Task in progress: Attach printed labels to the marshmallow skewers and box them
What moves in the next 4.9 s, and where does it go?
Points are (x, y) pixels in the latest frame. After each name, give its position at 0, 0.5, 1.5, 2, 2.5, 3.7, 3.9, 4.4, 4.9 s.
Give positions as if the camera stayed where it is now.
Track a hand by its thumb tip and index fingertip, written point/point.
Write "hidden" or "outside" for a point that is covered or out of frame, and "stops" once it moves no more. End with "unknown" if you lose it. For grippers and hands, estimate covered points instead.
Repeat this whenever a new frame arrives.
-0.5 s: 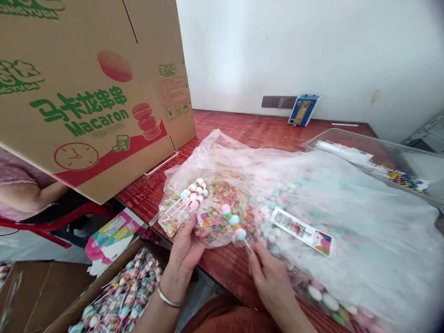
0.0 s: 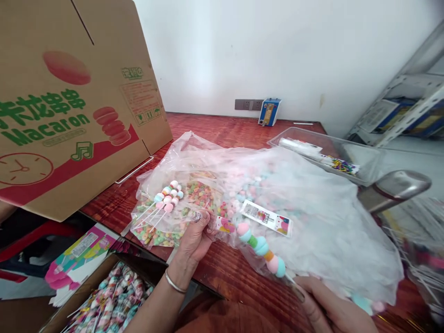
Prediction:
pastel marshmallow skewer with pink tip: (228, 236) (269, 266) hidden hidden (287, 269) (293, 260) (293, 258) (296, 254) (292, 252)
clear printed label sleeve: (212, 221) (220, 228) (233, 228) (241, 227) (248, 228) (262, 224) (262, 223) (267, 225) (265, 221)
left hand: (209, 212)/(209, 214) (219, 219)/(218, 219) (234, 219)/(233, 220) (243, 219)/(241, 222) (249, 215)/(247, 217) (265, 211)/(271, 217) (265, 209)/(270, 215) (267, 210)/(279, 218) (263, 208)/(278, 219)

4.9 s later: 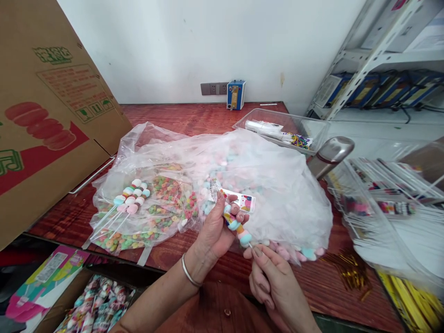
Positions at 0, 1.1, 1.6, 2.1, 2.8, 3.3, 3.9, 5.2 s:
pastel marshmallow skewer with pink tip: (237, 227) (244, 224) (248, 219) (254, 202) (255, 198) (247, 194) (252, 196) (256, 183)
clear printed label sleeve: (222, 203) (232, 198) (234, 192) (242, 183) (239, 180) (240, 181) (245, 182) (256, 184)
left hand: (219, 191)/(234, 199) (240, 202)/(244, 203) (247, 198)/(251, 202) (257, 185)/(257, 193) (245, 170)/(247, 178) (248, 174)/(252, 184) (248, 172)/(257, 182) (274, 198)/(279, 199)
right hand: (253, 246)/(242, 256) (259, 245)/(245, 256) (262, 244)/(250, 254) (269, 229)/(261, 218) (271, 226)/(265, 218) (267, 226)/(257, 227) (272, 220)/(259, 225) (272, 219)/(260, 213)

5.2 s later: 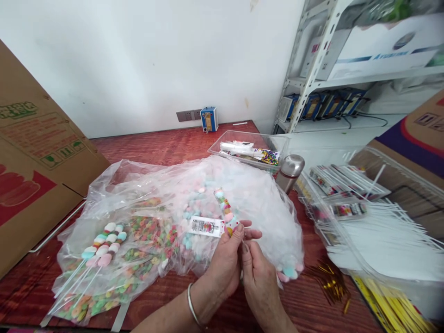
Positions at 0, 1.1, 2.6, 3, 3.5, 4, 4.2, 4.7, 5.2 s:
pastel marshmallow skewer with pink tip: (227, 211) (239, 241) (252, 260) (286, 314) (273, 278) (265, 253) (266, 255) (248, 243) (211, 291)
clear printed label sleeve: (227, 212) (239, 245) (252, 262) (286, 314) (275, 279) (265, 253) (266, 255) (248, 243) (211, 291)
gold twist tie: hidden hidden (349, 284) (315, 294) (253, 284) (256, 277) (250, 276) (236, 263) (223, 267)
left hand: (242, 226)/(249, 224) (249, 272)/(255, 269) (259, 280)/(259, 280) (252, 292)/(270, 299) (244, 278)/(255, 282) (255, 276)/(255, 272) (246, 273)/(253, 271) (231, 266)/(236, 263) (178, 293)/(197, 288)
right hand: (245, 247)/(236, 240) (251, 274)/(250, 299) (354, 284)/(347, 284) (320, 307)/(310, 291) (262, 305)/(252, 296) (261, 277)/(258, 277) (257, 277)/(255, 277) (234, 265)/(234, 270) (228, 266)/(225, 265)

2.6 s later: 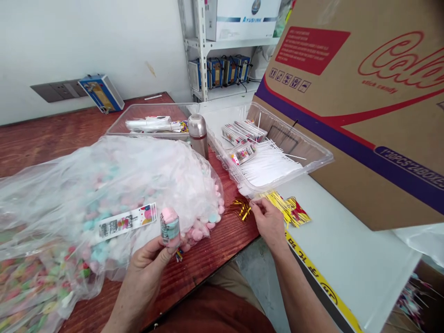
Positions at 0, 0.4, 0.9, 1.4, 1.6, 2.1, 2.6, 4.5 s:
pastel marshmallow skewer with pink tip: (171, 229) (203, 255) (186, 234) (176, 217) (177, 218) (156, 217) (108, 294) hidden
clear printed label sleeve: (171, 231) (203, 255) (188, 233) (176, 217) (177, 218) (156, 217) (108, 294) hidden
gold twist tie: (250, 203) (221, 225) (169, 251) (171, 243) (166, 245) (147, 244) (121, 258) hidden
clear printed label sleeve: hidden hidden hidden hidden hidden hidden (26, 270) (112, 228)
left hand: (177, 243)/(182, 242) (171, 259)/(190, 252) (157, 252)/(171, 248) (170, 243)/(172, 239) (160, 246)/(168, 239) (143, 249)/(149, 243) outside/(53, 317) outside
right hand: (252, 202)/(250, 204) (226, 232)/(217, 225) (184, 262)/(167, 263) (176, 240)/(174, 242) (172, 242)/(173, 243) (142, 247)/(149, 250) (128, 254)/(120, 255) (134, 206)/(126, 203)

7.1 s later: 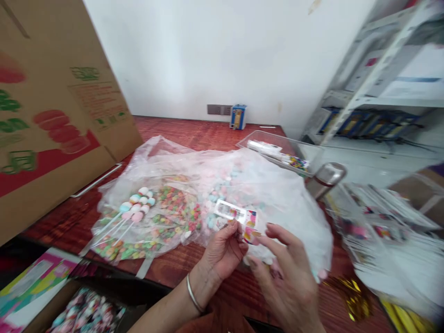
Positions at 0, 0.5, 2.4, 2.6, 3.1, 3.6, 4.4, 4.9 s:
clear printed label sleeve: (237, 228) (56, 307) (212, 232) (215, 232) (220, 234) (222, 232) (228, 225) (229, 226)
pastel marshmallow skewer with white tip: (135, 199) (135, 199) (262, 266) (262, 266) (263, 265) (258, 263) (252, 258) (252, 256)
left hand: (239, 222)/(239, 223) (43, 287)/(52, 294) (217, 223)/(214, 231) (221, 223)/(216, 229) (227, 223)/(221, 228) (231, 222)/(224, 228) (231, 215)/(232, 216) (234, 214)/(233, 220)
right hand: (258, 255)/(260, 239) (143, 236)/(138, 242) (298, 292)/(297, 304) (292, 290)/(290, 299) (292, 292)/(287, 302) (287, 296)/(283, 297) (273, 288)/(266, 295) (271, 293)/(266, 292)

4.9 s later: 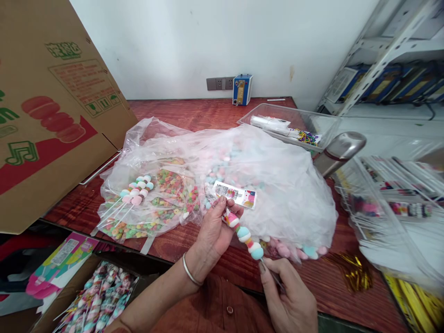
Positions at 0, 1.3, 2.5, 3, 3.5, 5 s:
clear printed label sleeve: (222, 207) (226, 207) (235, 215) (238, 214) (245, 208) hidden
pastel marshmallow skewer with white tip: (244, 235) (241, 232) (239, 223) (236, 211) (244, 207) (268, 233)
left hand: (227, 195)/(226, 201) (225, 195)/(234, 205) (237, 203)/(241, 204) (246, 209)/(250, 214) (258, 223)/(269, 225) (274, 258)/(271, 251)
right hand: (262, 268)/(258, 268) (255, 260)/(249, 258) (255, 250)/(248, 245) (254, 245)/(249, 249) (258, 239)/(249, 244) (289, 272)/(279, 277)

